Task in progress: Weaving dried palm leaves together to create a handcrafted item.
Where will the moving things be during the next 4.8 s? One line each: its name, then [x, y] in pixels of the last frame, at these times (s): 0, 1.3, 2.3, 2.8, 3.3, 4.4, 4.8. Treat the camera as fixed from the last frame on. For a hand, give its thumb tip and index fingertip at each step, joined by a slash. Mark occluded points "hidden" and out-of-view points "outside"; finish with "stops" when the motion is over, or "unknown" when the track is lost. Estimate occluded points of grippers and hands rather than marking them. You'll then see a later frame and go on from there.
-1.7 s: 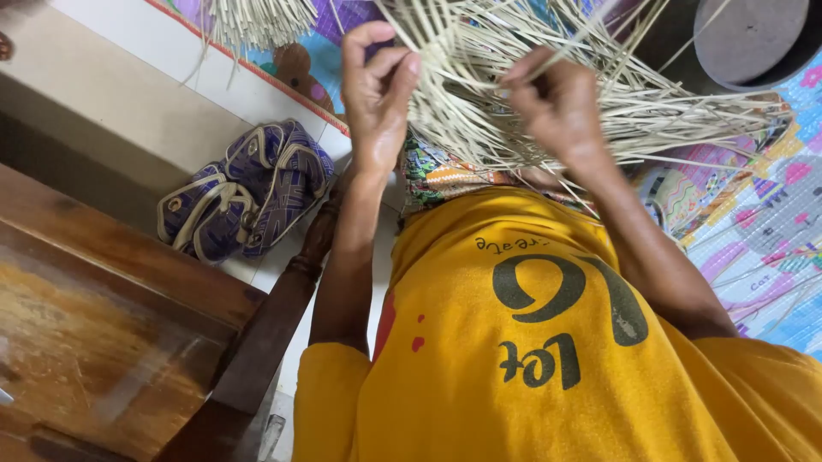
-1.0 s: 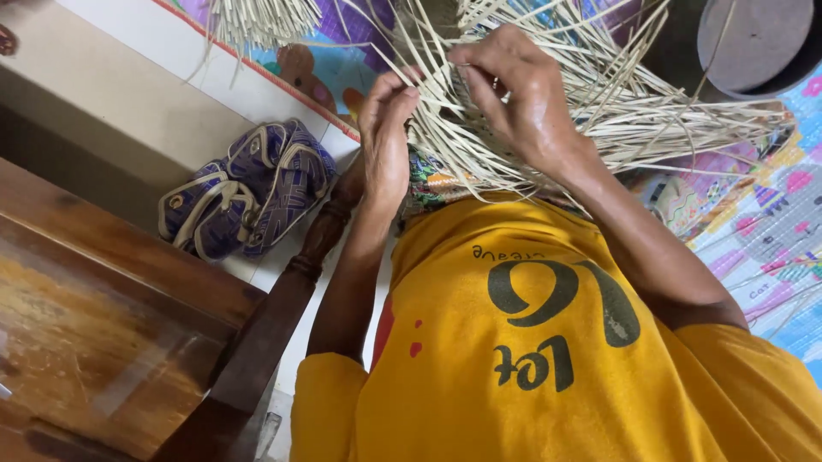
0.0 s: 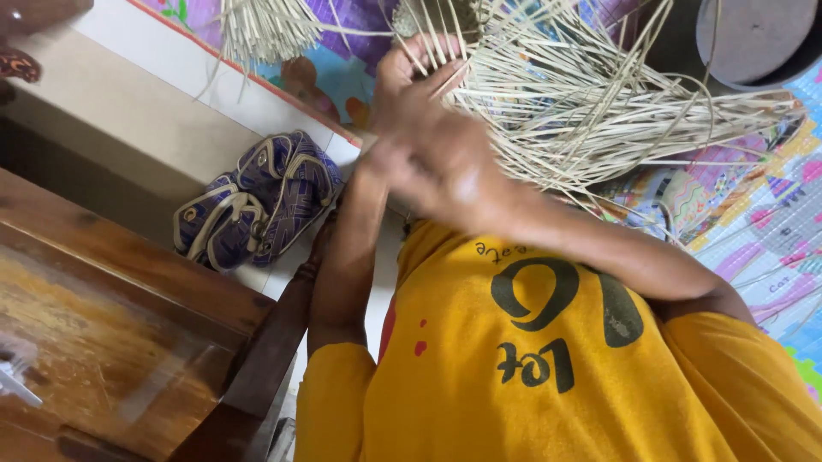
partly woven palm leaf piece with long loose strands: [482, 77] [443, 98] [422, 104] [431, 105] [436, 108] [439, 124] [426, 120]
left hand: [459, 73]/[456, 46] [409, 105]/[404, 90] [419, 119]/[421, 126] [421, 117]/[419, 122] [426, 114]/[428, 115] [419, 99]/[418, 93] [412, 96]/[411, 91]
right hand: [378, 151]/[384, 162] [433, 134]/[461, 152] [433, 129]/[439, 130] [450, 131]/[458, 144] [454, 150]/[454, 155] [441, 58]/[469, 63] [426, 114]/[431, 107]

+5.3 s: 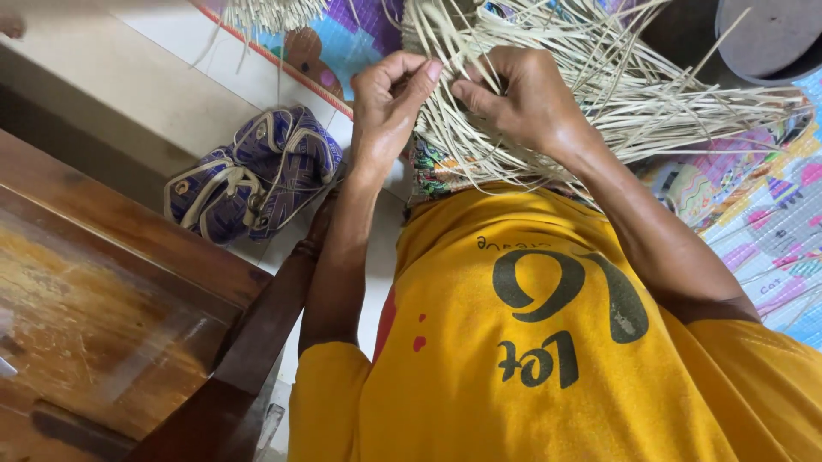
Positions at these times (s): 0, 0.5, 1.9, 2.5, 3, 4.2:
partly woven palm leaf piece with long loose strands: [450, 71] [450, 71] [460, 101] [470, 54] [473, 93] [461, 89]
left hand: [438, 73]/[437, 81] [444, 70]/[441, 77] [444, 71]/[435, 74] [453, 65]/[437, 86] [437, 56]/[419, 76] [428, 45]/[428, 29]
right hand: [460, 93]/[466, 90] [459, 88]/[466, 106] [453, 59]/[468, 62] [469, 90]/[475, 97] [475, 50]/[510, 50] [469, 51]/[471, 26]

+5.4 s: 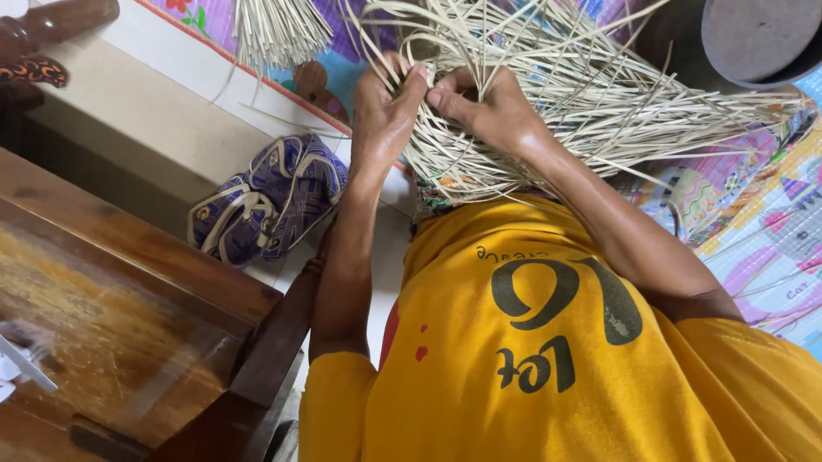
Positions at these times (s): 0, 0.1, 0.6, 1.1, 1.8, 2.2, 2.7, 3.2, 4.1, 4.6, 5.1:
partly woven palm leaf piece with long loose strands: [443, 64] [445, 61] [466, 85] [465, 111] [524, 76] [497, 73] [484, 35] [443, 57] [443, 62] [451, 49] [455, 52]
left hand: [423, 75]/[424, 75] [423, 72]/[423, 75] [425, 61]/[421, 70] [441, 75]/[438, 76] [494, 4]/[487, 13] [453, 16]/[447, 22] [443, 3]/[437, 6] outside/[210, 4] [417, 57]/[408, 42] [431, 78]/[446, 64] [432, 77]/[448, 66]
right hand: [430, 101]/[436, 109] [430, 94]/[434, 94] [477, 44]/[493, 49] [450, 60]/[454, 43] [785, 51]/[812, 53] unknown

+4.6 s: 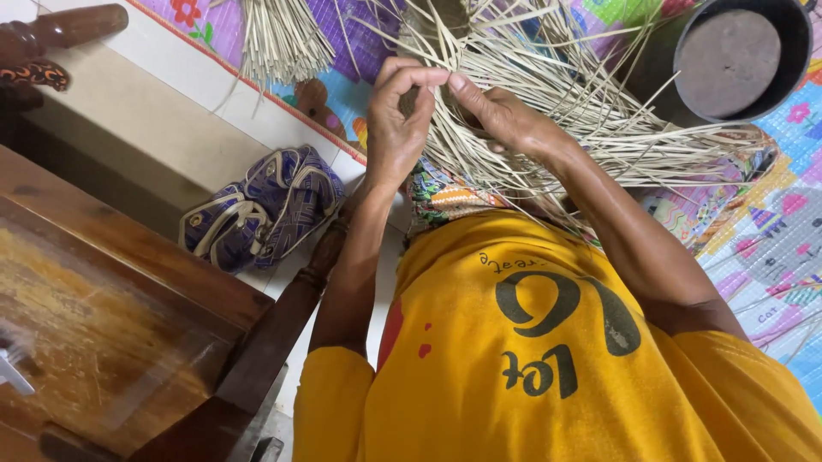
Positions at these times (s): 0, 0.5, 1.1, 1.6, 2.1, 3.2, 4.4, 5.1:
partly woven palm leaf piece with long loose strands: [452, 67] [456, 69] [458, 53] [459, 78] [472, 85] [460, 87] [449, 89] [466, 108]
left hand: [432, 93]/[446, 80] [433, 91]/[448, 82] [433, 81]/[444, 76] [422, 71]/[431, 39] [433, 90]/[449, 75] [447, 85]/[449, 72] [440, 75]/[437, 72] [459, 83]/[445, 65]
right hand: [465, 85]/[490, 138] [446, 81]/[475, 48] [437, 74]/[449, 69] [492, 71]/[498, 69] [725, 71]/[797, 59] [420, 152]/[458, 93] [459, 100]/[457, 93] [477, 78]/[473, 74]

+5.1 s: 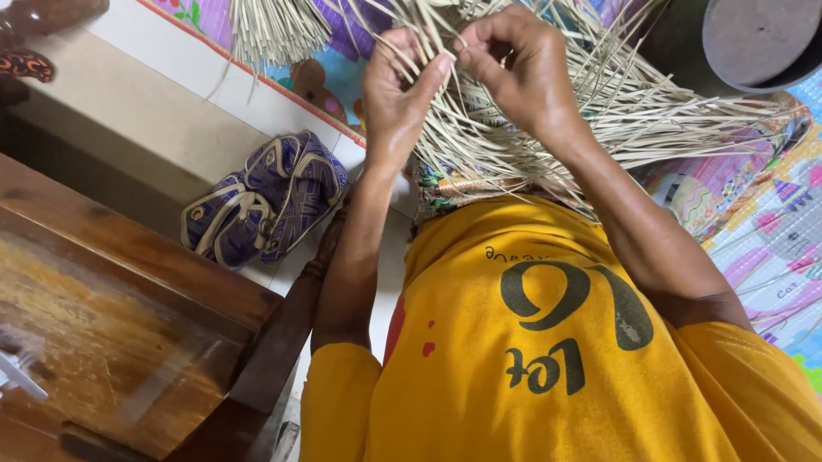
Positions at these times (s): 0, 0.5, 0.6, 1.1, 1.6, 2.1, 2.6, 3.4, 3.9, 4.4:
partly woven palm leaf piece with long loose strands: [456, 90] [457, 84] [451, 88] [461, 82] [502, 58] [464, 71] [444, 74] [447, 90] [442, 85] [444, 85]
left hand: [447, 63]/[431, 44] [444, 55]/[436, 37] [444, 53]/[436, 37] [455, 51]/[436, 7] [450, 49]/outside [452, 76]/[435, 67] [421, 68]/[419, 70] [435, 96]/[435, 92] stops
right hand: [466, 56]/[462, 52] [468, 38]/[476, 21] [456, 40]/[463, 33] [464, 45]/[468, 49] [391, 114]/[378, 99] [501, 34]/[499, 58] [464, 76]/[466, 91] [447, 79]/[443, 60] [452, 103]/[459, 106] [458, 98]/[458, 102]

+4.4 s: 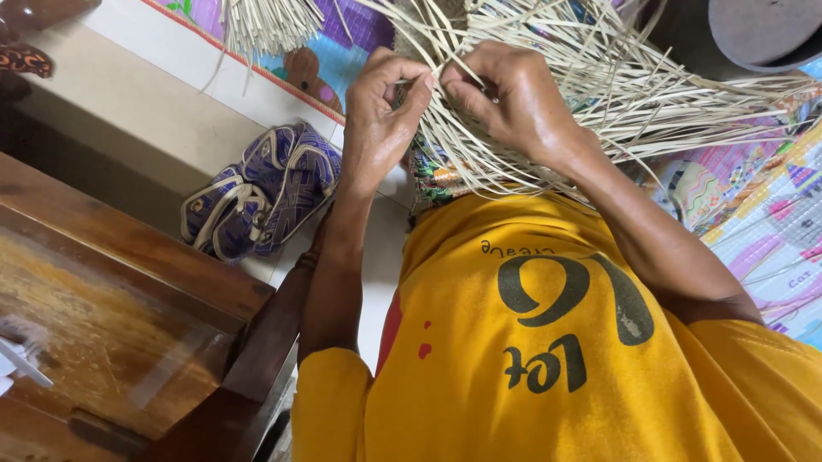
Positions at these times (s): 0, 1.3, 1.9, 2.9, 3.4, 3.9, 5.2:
partly woven palm leaf piece with long loose strands: [439, 74] [442, 103] [451, 64] [447, 85] [446, 80] [438, 88] [439, 88]
left hand: [431, 84]/[431, 86] [426, 71]/[422, 63] [435, 76]/[433, 82] [433, 65]/[428, 63] [407, 49]/[407, 52] [424, 62]/[421, 73] [399, 52]/[403, 59]
right hand: [454, 87]/[454, 92] [432, 84]/[442, 78] [450, 96]/[455, 100] [442, 49]/[452, 39] [491, 57]/[498, 70] [441, 75]/[444, 75] [447, 26]/[459, 36]

